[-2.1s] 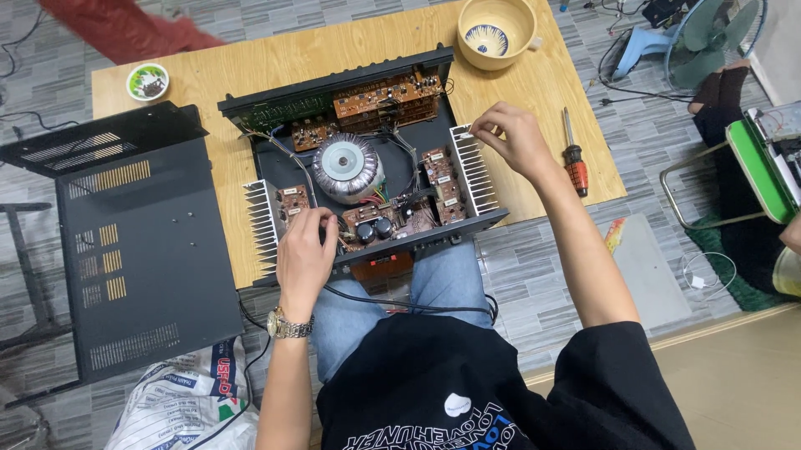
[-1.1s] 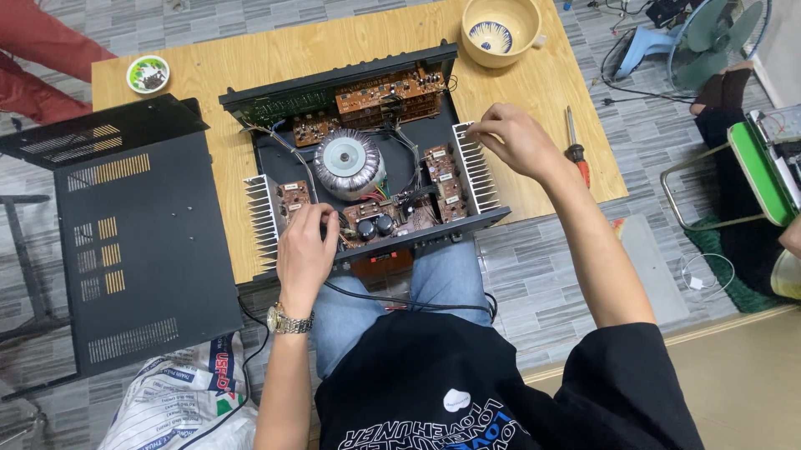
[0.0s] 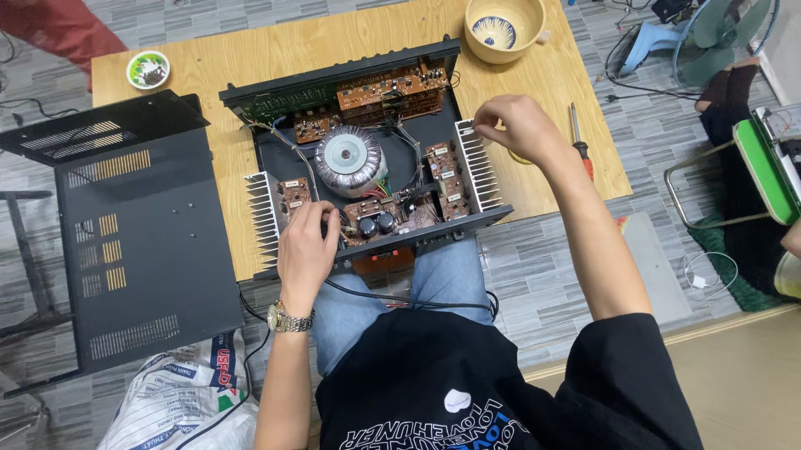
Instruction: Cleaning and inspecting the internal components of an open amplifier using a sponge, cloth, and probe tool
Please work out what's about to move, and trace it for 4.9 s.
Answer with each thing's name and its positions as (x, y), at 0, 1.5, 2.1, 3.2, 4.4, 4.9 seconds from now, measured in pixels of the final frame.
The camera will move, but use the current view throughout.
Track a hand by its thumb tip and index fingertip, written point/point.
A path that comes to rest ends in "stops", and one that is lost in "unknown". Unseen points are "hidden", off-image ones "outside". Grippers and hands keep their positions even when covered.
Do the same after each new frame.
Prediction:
small white cloth: (468, 130) (478, 132) (478, 135) (479, 146) (540, 140) (540, 148)
right hand: (479, 130)/(479, 125) (483, 137)/(484, 126) (484, 136)/(479, 132) (483, 152)/(476, 145) (545, 137)/(550, 132) (552, 143)/(551, 140)

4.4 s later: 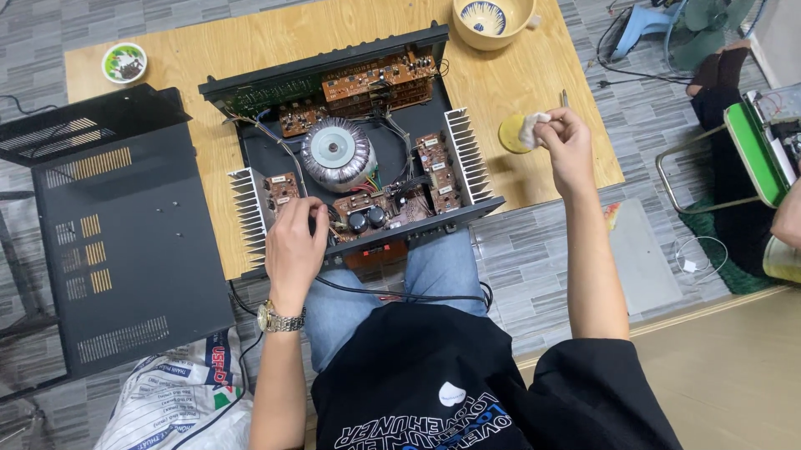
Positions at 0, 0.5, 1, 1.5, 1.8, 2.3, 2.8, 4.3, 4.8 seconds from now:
small white cloth: (532, 127) (532, 136) (524, 131) (481, 115) (472, 111) (463, 118) stops
right hand: (537, 125)/(542, 119) (544, 130)/(544, 128) (527, 126)/(533, 125) (477, 110)/(489, 108) (466, 106)/(475, 107) (472, 121)/(464, 110) (469, 116)/(463, 109) (470, 119)/(466, 111) (469, 107)/(468, 106)

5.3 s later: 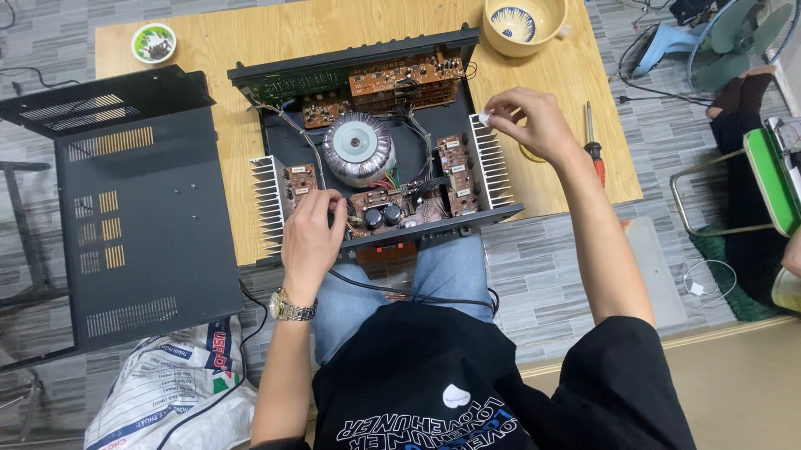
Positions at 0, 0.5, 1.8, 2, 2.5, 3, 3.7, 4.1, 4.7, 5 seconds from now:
small white cloth: (483, 119) (480, 120) (490, 117) (490, 121) (494, 119) (493, 126) hidden hidden (529, 116) (553, 135)
right hand: (488, 121)/(486, 107) (487, 118)/(485, 112) (497, 108)/(495, 103) (496, 131)/(495, 108) (491, 120)/(491, 116) (492, 134)/(489, 125) (497, 141)/(493, 133) (502, 139)/(497, 133) (541, 122)/(549, 111) (556, 142)/(571, 123)

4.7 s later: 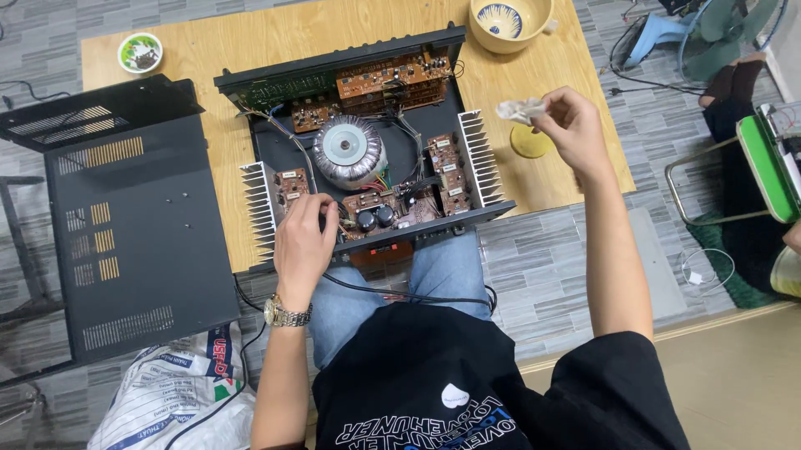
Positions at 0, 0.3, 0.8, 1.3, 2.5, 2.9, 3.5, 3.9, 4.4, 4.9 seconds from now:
small white cloth: (518, 111) (542, 130) (579, 187) (520, 148) (470, 92) stops
round yellow sponge: (529, 139) (529, 139) (529, 139) (529, 139) (525, 132) (523, 131) (505, 138) (488, 134) (495, 132) (485, 139)
right hand: (530, 117)/(537, 105) (546, 137)/(560, 116) (585, 191)/(592, 183) (524, 159)/(529, 144) (507, 146)/(524, 114) (533, 138)/(535, 132) (500, 128)/(507, 115) (489, 136)/(497, 123) (510, 132)/(499, 121) (513, 145)/(501, 134)

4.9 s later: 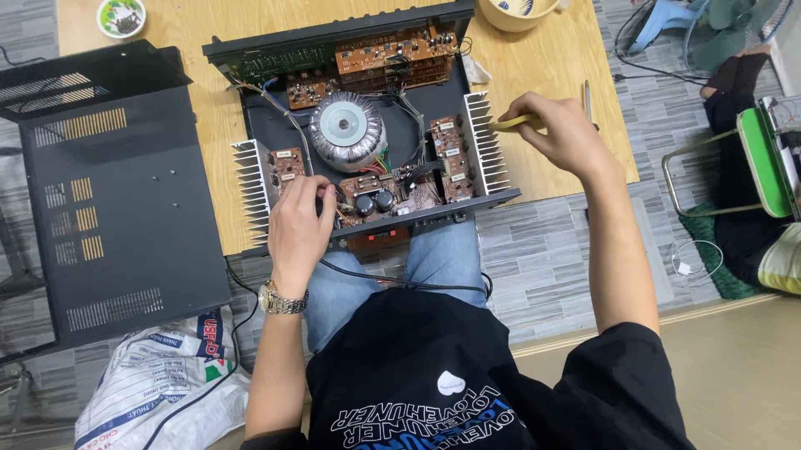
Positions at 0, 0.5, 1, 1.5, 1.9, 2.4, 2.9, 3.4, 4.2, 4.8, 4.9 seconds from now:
round yellow sponge: (512, 122) (526, 128) (517, 123) (512, 127) (507, 126) (515, 146) (523, 179) (530, 187) (515, 129) (498, 129) (500, 129)
right hand: (520, 129)/(508, 117) (536, 131)/(523, 119) (525, 124)/(512, 113) (516, 130)/(507, 120) (505, 131)/(498, 116) (515, 145)/(512, 134) (514, 213)/(517, 166) (542, 188)/(537, 175) (533, 125)/(519, 118) (509, 128)/(501, 118) (505, 131)/(506, 115)

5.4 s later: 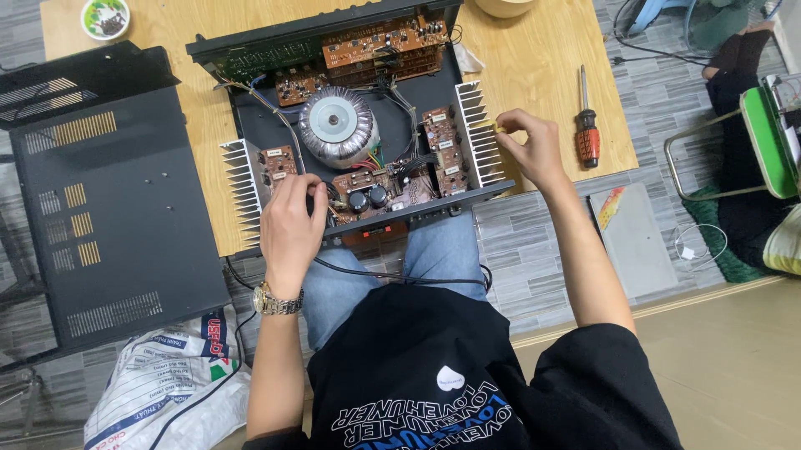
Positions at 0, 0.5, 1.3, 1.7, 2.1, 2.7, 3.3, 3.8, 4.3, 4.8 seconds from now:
round yellow sponge: (498, 129) (498, 133) (527, 121) (515, 122) (508, 124) (508, 122) (498, 125) (492, 128) (491, 131) (497, 142)
right hand: (497, 135)/(494, 125) (495, 143)/(494, 130) (541, 122)/(535, 107) (532, 121)/(522, 110) (519, 124)/(509, 113) (522, 122)/(514, 114) (508, 127)/(500, 117) (503, 134)/(495, 124) (493, 140)/(497, 140) (499, 151)/(496, 147)

